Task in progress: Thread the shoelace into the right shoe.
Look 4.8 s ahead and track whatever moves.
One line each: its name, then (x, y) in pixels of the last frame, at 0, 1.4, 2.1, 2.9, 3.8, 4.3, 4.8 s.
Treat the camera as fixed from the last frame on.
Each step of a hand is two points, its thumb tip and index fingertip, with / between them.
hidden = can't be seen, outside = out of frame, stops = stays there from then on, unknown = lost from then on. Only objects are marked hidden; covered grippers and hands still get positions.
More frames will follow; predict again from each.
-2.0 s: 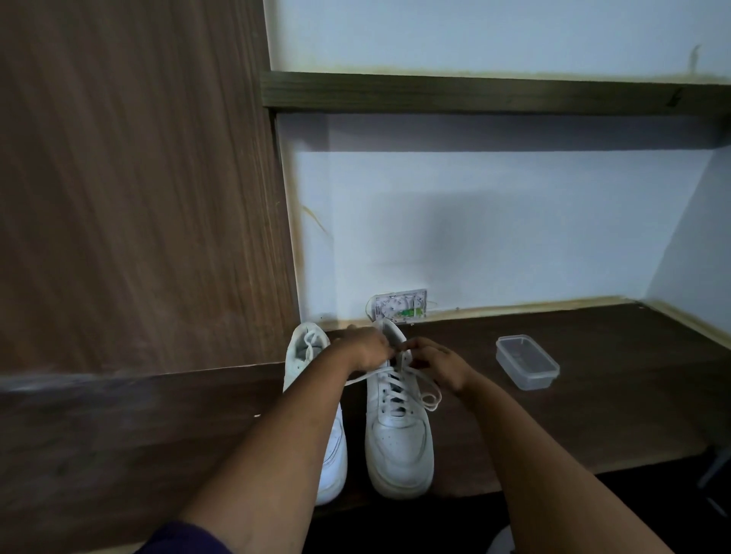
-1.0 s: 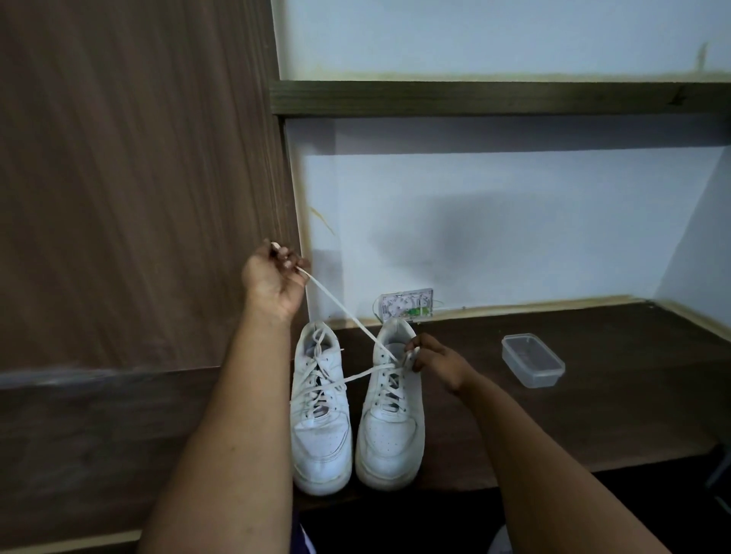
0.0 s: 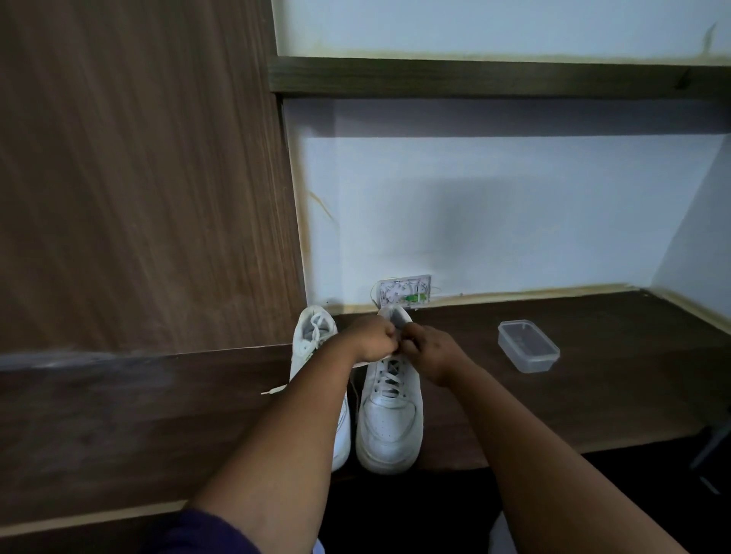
white shoelace: (388, 366) (393, 353) (393, 363) (387, 363) (385, 360) (359, 351) (380, 366)
left hand: (396, 343)/(394, 353) (401, 283)/(397, 320) (390, 343)/(373, 352) (364, 353)/(368, 359) (352, 332)/(354, 338) (263, 242)/(274, 235) (387, 362)/(368, 355)
right hand: (403, 341)/(402, 340) (400, 293)/(390, 305) (394, 341)/(401, 339) (388, 348)/(386, 346) (389, 353)/(382, 345) (388, 351)/(383, 345) (390, 338)/(395, 343)

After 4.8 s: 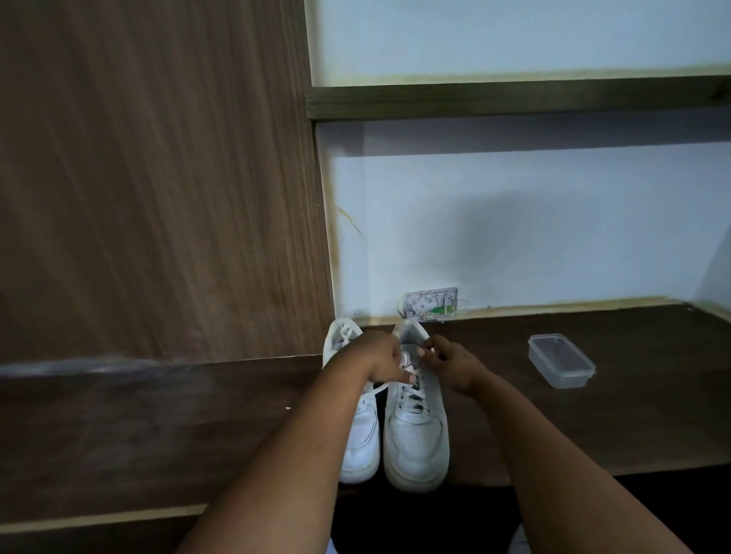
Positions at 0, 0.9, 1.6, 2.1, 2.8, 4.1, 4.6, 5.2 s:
white shoelace: (409, 378) (429, 345) (417, 373) (417, 379) (417, 379) (433, 369) (426, 371) (423, 375)
left hand: (416, 374)/(397, 368) (434, 245)/(434, 259) (410, 345)/(418, 343) (411, 359)/(414, 358) (414, 358)/(417, 355) (400, 358)/(394, 366) (404, 357)/(395, 359) (395, 365)/(395, 371)
right hand: (419, 351)/(423, 356) (447, 293)/(437, 278) (424, 354)/(426, 349) (428, 359)/(441, 344) (427, 360)/(442, 345) (560, 351)/(582, 347) (470, 353)/(470, 362) (447, 355)/(445, 366)

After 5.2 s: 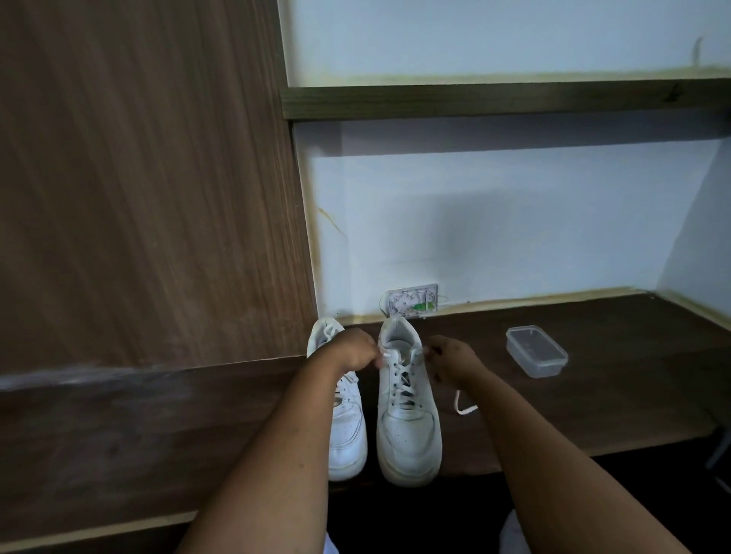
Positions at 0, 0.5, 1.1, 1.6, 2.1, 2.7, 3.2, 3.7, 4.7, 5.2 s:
white shoelace: (405, 370) (406, 370) (409, 364) (405, 355) (405, 362) (403, 364) (407, 365) (404, 361) (409, 394) (411, 370)
left hand: (378, 361)/(378, 368) (394, 309)/(377, 346) (382, 348)/(394, 343) (397, 335)/(402, 327) (401, 333)/(405, 337) (406, 333)/(400, 342) (409, 345)/(408, 354) (377, 350)/(377, 355) (395, 367)/(399, 366) (404, 353)/(409, 356)
right hand: (428, 349)/(426, 360) (394, 344)/(388, 356) (434, 345)/(425, 337) (417, 330)/(414, 333) (430, 326)/(421, 320) (405, 345)/(406, 337) (439, 358)/(440, 359) (440, 353)/(446, 362) (396, 374)/(402, 376) (412, 346)/(417, 357)

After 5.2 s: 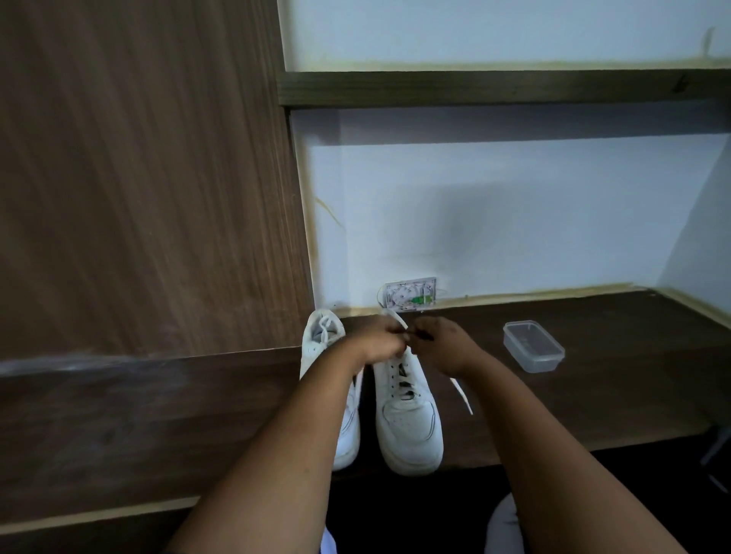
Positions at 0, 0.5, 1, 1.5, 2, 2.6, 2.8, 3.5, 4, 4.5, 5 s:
left hand: (400, 345)/(405, 348) (397, 325)/(405, 321) (404, 338)/(401, 337) (373, 344)/(366, 348) (398, 303)/(409, 309) (407, 305)/(412, 310) (393, 314)/(396, 319) (387, 345)/(394, 344) (392, 347)/(393, 350) (366, 366)/(361, 367) (379, 383)/(366, 382)
right hand: (407, 338)/(412, 349) (410, 322)/(411, 326) (404, 344)/(408, 339) (440, 361)/(443, 360) (386, 337)/(382, 341) (385, 350)/(392, 354) (410, 330)/(410, 330) (405, 342)/(405, 343) (397, 342)/(399, 345) (412, 321)/(411, 333) (409, 328)/(413, 324)

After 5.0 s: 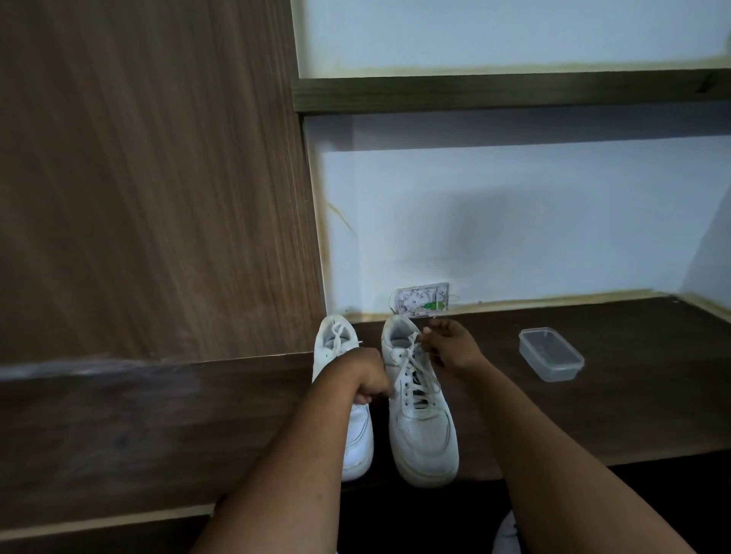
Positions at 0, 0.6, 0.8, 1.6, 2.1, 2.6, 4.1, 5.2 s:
white sneaker: (421, 407) (421, 407) (421, 407) (421, 407) (421, 407) (421, 407) (418, 407) (523, 409)
white sneaker: (348, 403) (348, 403) (348, 403) (348, 403) (348, 403) (348, 403) (383, 357) (541, 510)
white shoelace: (411, 366) (416, 367) (416, 367) (413, 367) (414, 368) (413, 362) (415, 376) (516, 361)
left hand: (393, 391)/(379, 389) (405, 360)/(403, 360) (404, 360)/(400, 362) (410, 344)/(406, 348) (398, 334)/(391, 337) (403, 324)/(398, 339) (370, 372)/(367, 343) (472, 427)/(472, 405)
right hand: (422, 335)/(427, 331) (406, 342)/(418, 328) (413, 331)/(422, 319) (413, 358)/(419, 358) (418, 355)/(423, 357) (403, 364)/(429, 352) (449, 368)/(445, 322) (503, 428)/(508, 410)

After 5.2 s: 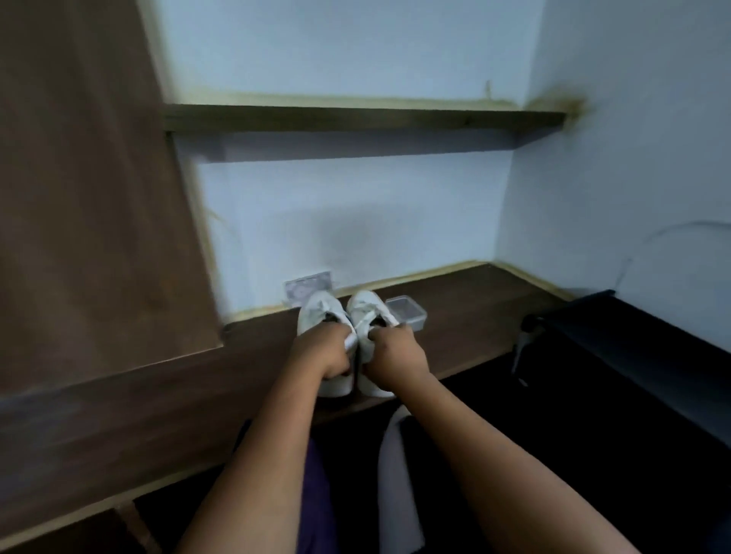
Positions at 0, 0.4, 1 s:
white sneaker: (375, 340) (668, 294) (678, 330)
white sneaker: (326, 339) (598, 267) (624, 299)
white shoelace: (371, 312) (674, 266) (689, 306)
left hand: (347, 363)/(346, 349) (572, 303)/(588, 293) (609, 316)/(625, 302)
right hand: (366, 358)/(370, 347) (593, 314)/(605, 305) (637, 321)/(634, 319)

